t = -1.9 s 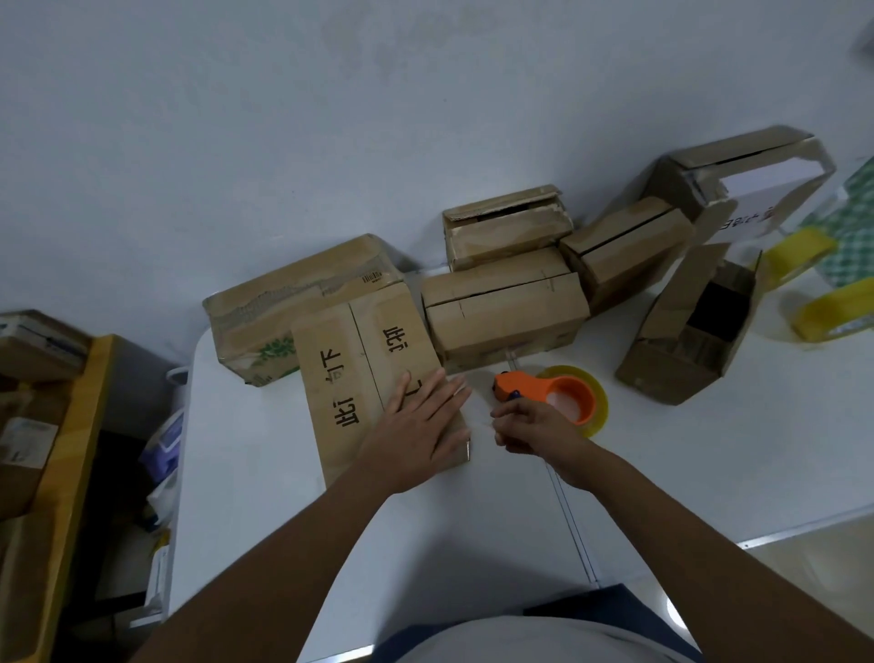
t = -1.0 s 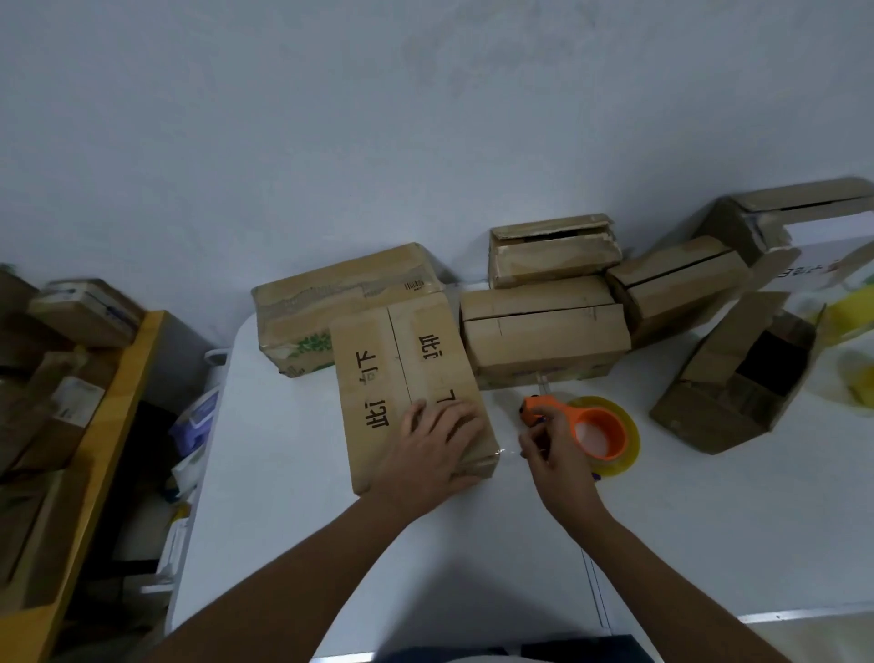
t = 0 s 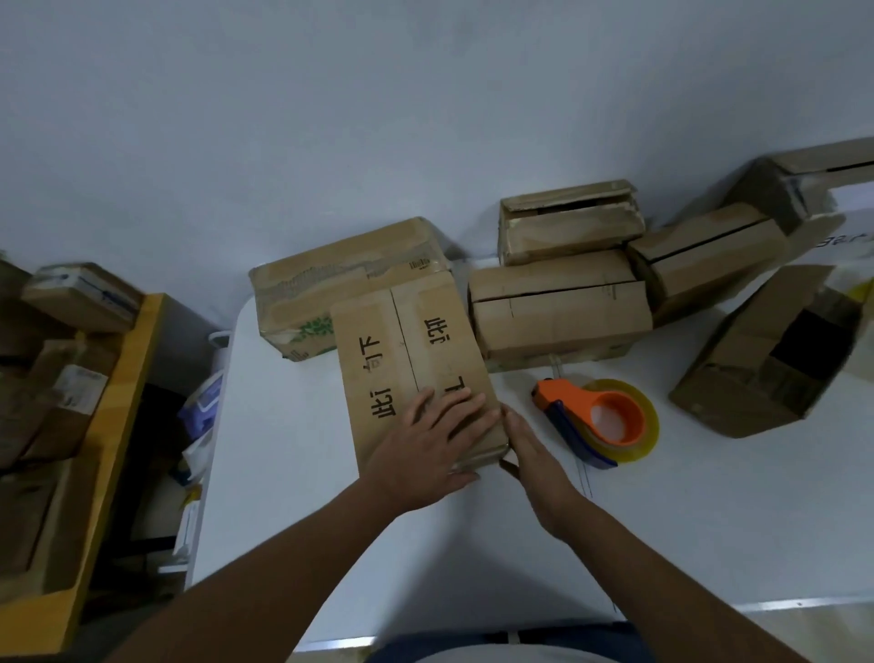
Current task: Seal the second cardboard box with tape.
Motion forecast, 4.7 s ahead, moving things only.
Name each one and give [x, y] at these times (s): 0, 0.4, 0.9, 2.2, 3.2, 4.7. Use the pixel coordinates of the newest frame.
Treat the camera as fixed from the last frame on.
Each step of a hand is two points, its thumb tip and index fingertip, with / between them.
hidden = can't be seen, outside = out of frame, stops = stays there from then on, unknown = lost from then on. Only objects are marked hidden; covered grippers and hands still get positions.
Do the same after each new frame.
left hand: [478, 474]/[489, 407] [486, 473]/[484, 403] [313, 444]/[349, 451] [352, 452]/[361, 446] [367, 451]/[357, 459] [446, 391]/[468, 356]
right hand: [505, 419]/[490, 403] [493, 429]/[495, 405] [372, 478]/[372, 413] [366, 481]/[369, 414] [389, 487]/[365, 413] [575, 446]/[571, 418]

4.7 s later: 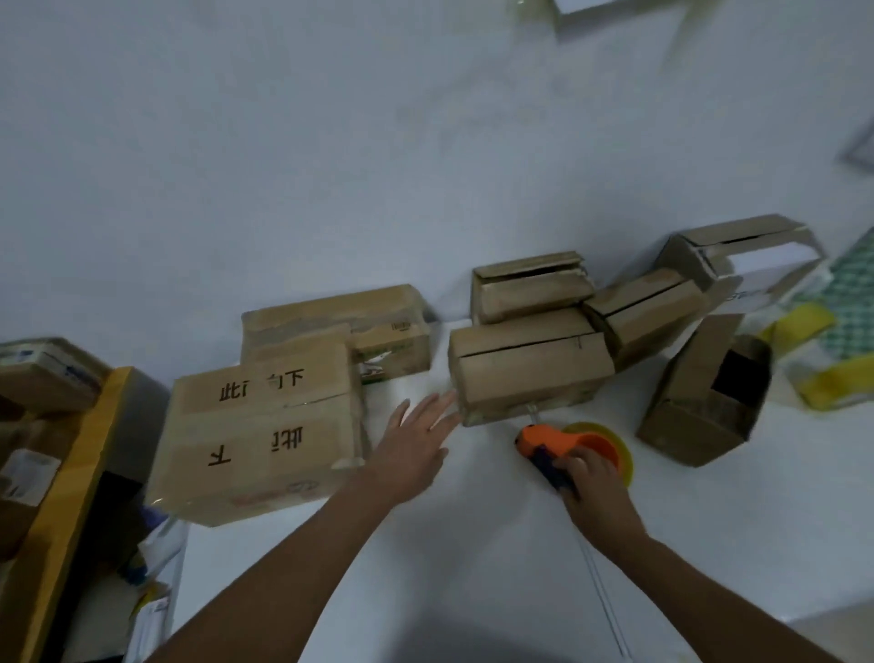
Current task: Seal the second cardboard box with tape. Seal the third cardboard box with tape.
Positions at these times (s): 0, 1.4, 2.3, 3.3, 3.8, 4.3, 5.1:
plain oblong cardboard box: [529, 364] [522, 477] [515, 481] stops
orange and blue tape dispenser: [575, 455] [664, 485] [637, 430] [543, 455] [542, 454] [543, 455] [547, 464]
left hand: [443, 442]/[461, 406] [502, 519]/[487, 457] [489, 496]/[500, 470] [462, 430]/[481, 442] [470, 447]/[482, 441] [458, 446]/[473, 450] [405, 467]/[414, 478]
right hand: [565, 487]/[557, 460] [592, 481]/[598, 445] [663, 433]/[653, 443] [534, 418]/[550, 430] [527, 420]/[543, 428] [523, 422]/[543, 425] [518, 430]/[547, 429]

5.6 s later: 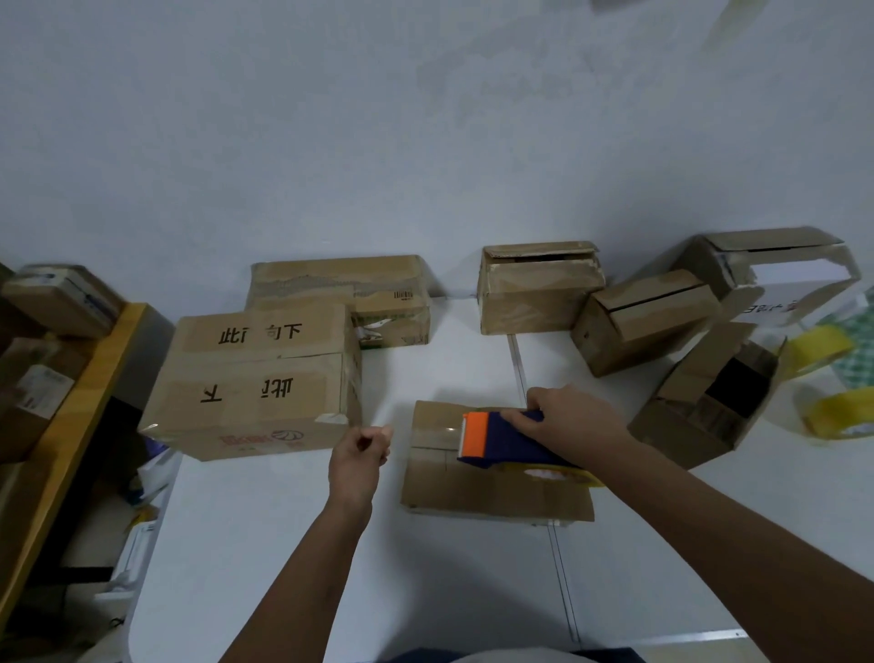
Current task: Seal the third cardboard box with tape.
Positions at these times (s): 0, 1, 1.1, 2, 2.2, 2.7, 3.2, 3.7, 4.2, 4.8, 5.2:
plain oblong cardboard box: [497, 465] [497, 465] [497, 465] [497, 465] [497, 465] [497, 465] [506, 463] [464, 459] stops
orange and blue tape dispenser: [522, 443] [505, 444] [506, 444] [509, 442] [515, 446] [592, 453] [597, 459] [549, 465] [614, 479] [613, 491] [664, 512]
left hand: [388, 430]/[385, 442] [403, 442]/[407, 450] [405, 443]/[399, 451] [458, 504]/[454, 402] [456, 505]/[452, 404] [462, 506]/[456, 403] [514, 517]/[509, 409] [485, 518]/[496, 410] [489, 517]/[488, 410] [531, 530]/[534, 428] [531, 531]/[532, 429]
right hand: [500, 409]/[531, 416] [479, 410]/[510, 413] [480, 411]/[511, 413] [484, 412]/[512, 410] [479, 421]/[517, 419] [552, 426]/[579, 422] [557, 426]/[590, 426] [513, 431]/[550, 435] [577, 447]/[604, 448] [592, 467]/[606, 468] [641, 486]/[656, 493]

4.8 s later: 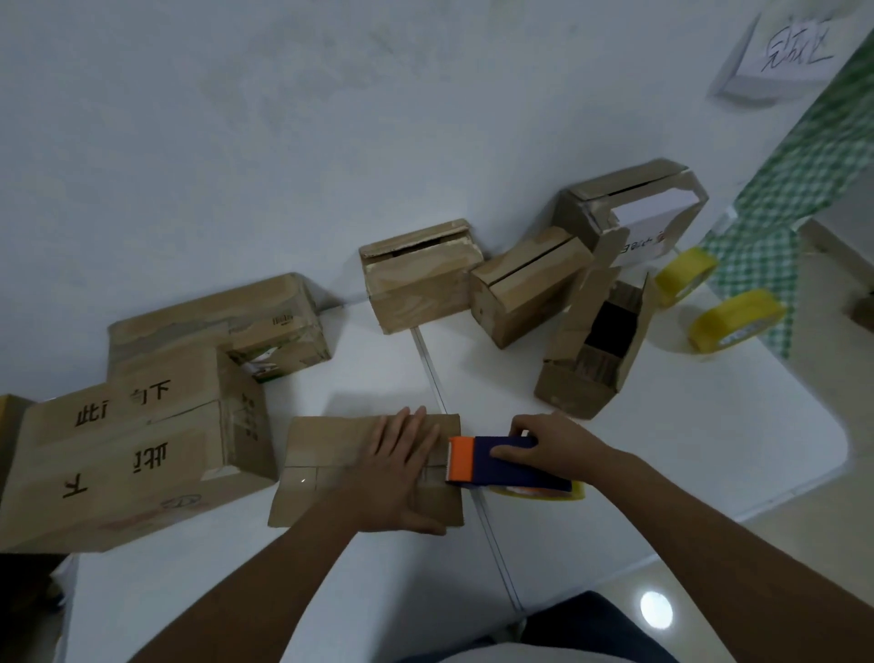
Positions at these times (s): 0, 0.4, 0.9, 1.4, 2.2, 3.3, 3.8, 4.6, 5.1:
plain oblong cardboard box: [369, 472] [369, 472] [369, 472] [369, 472] [369, 472] [379, 422] [379, 405] stops
orange and blue tape dispenser: [513, 465] [562, 472] [542, 470] [519, 469] [542, 450] [542, 450] [539, 448] [517, 451] [492, 458]
left hand: [446, 526]/[434, 422] [447, 526]/[435, 423] [449, 527]/[436, 427] [447, 528]/[435, 423] [448, 527]/[435, 427] [416, 513]/[435, 445] [399, 480]/[405, 429] [405, 463]/[404, 431] [428, 414]/[440, 425]
right hand: [490, 447]/[509, 442] [538, 452]/[556, 453] [508, 454]/[540, 448] [483, 442]/[518, 438] [486, 472]/[468, 464] [472, 482]/[460, 466] [531, 467]/[531, 449] [540, 453]/[530, 436] [501, 425]/[499, 437]

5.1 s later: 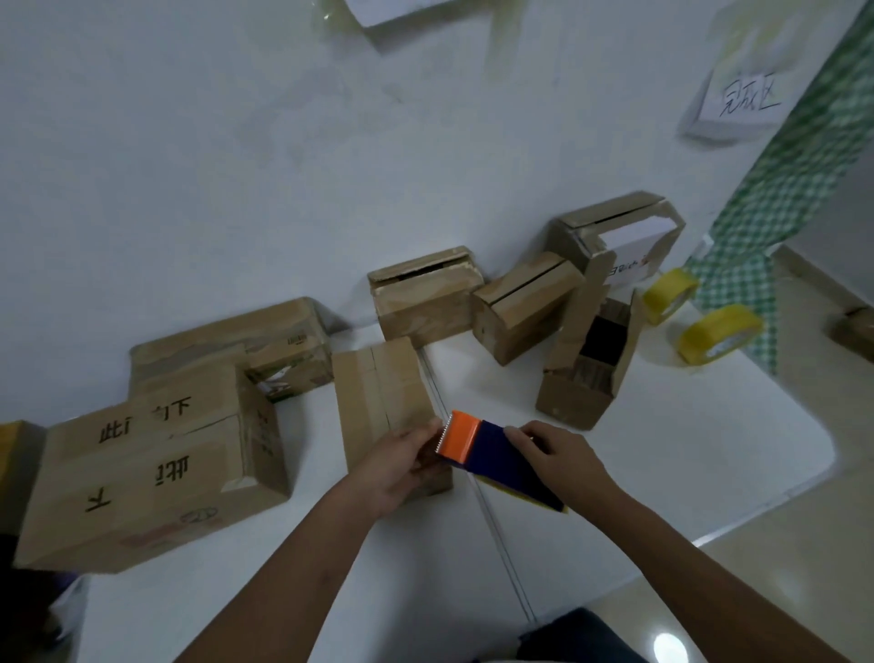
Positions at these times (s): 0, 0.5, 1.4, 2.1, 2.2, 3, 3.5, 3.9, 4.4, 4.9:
orange and blue tape dispenser: [501, 459] [490, 455] [473, 448] [485, 456] [483, 454] [521, 450] [516, 446] [516, 446] [509, 447] [508, 444]
left hand: [440, 420]/[451, 432] [430, 435]/[435, 437] [401, 444]/[412, 443] [391, 437]/[392, 448] [387, 438]/[388, 450] [344, 477]/[334, 492] [352, 479]/[330, 499] [360, 481]/[335, 501] [357, 468]/[333, 484] [362, 462]/[359, 435]
right hand: [509, 427]/[507, 441] [492, 414]/[492, 426] [459, 412]/[467, 416] [458, 428]/[470, 431] [458, 429]/[470, 430] [489, 424]/[536, 440] [486, 423]/[524, 435] stops

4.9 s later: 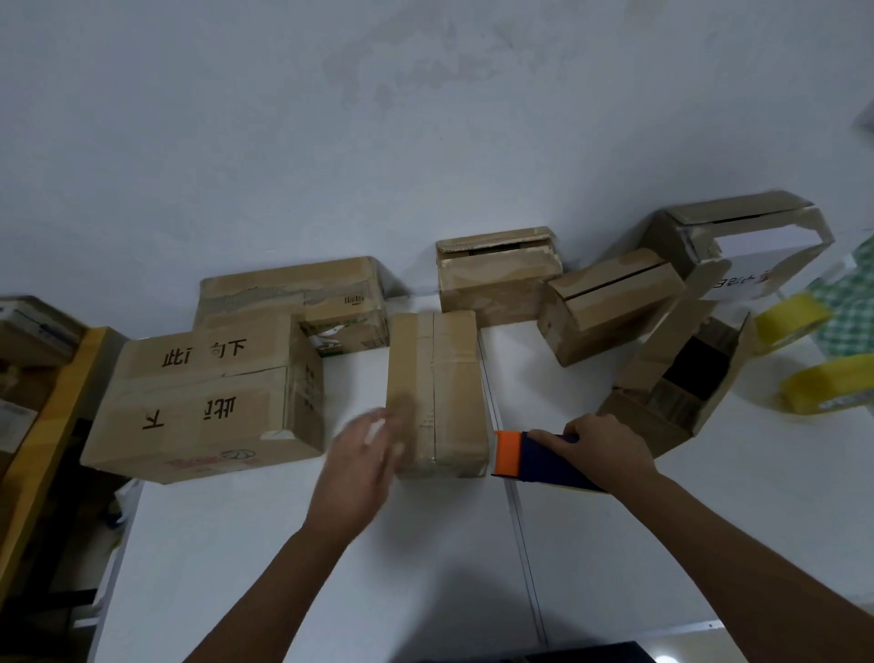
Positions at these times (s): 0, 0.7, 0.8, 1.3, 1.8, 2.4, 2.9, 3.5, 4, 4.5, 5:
orange and blue tape dispenser: [556, 459] [566, 468] [566, 474] [589, 484] [576, 483] [603, 442] [585, 458] stops
left hand: [398, 443]/[399, 414] [489, 452]/[497, 419] [478, 456]/[490, 426] [478, 459]/[483, 433] [483, 459]/[487, 432] [486, 462]/[489, 434] [472, 447]/[492, 415] [444, 465]/[470, 440] [450, 477]/[467, 447] [460, 501]/[466, 434] [453, 499]/[469, 434]
right hand: [531, 433]/[572, 455] [545, 439]/[579, 459] [547, 447]/[574, 463] [566, 456]/[610, 479] [568, 463]/[589, 465] [602, 427]/[623, 438] [528, 476]/[504, 434] [502, 470]/[507, 479] [506, 470]/[507, 478] [509, 461]/[508, 473] [505, 454]/[507, 468]

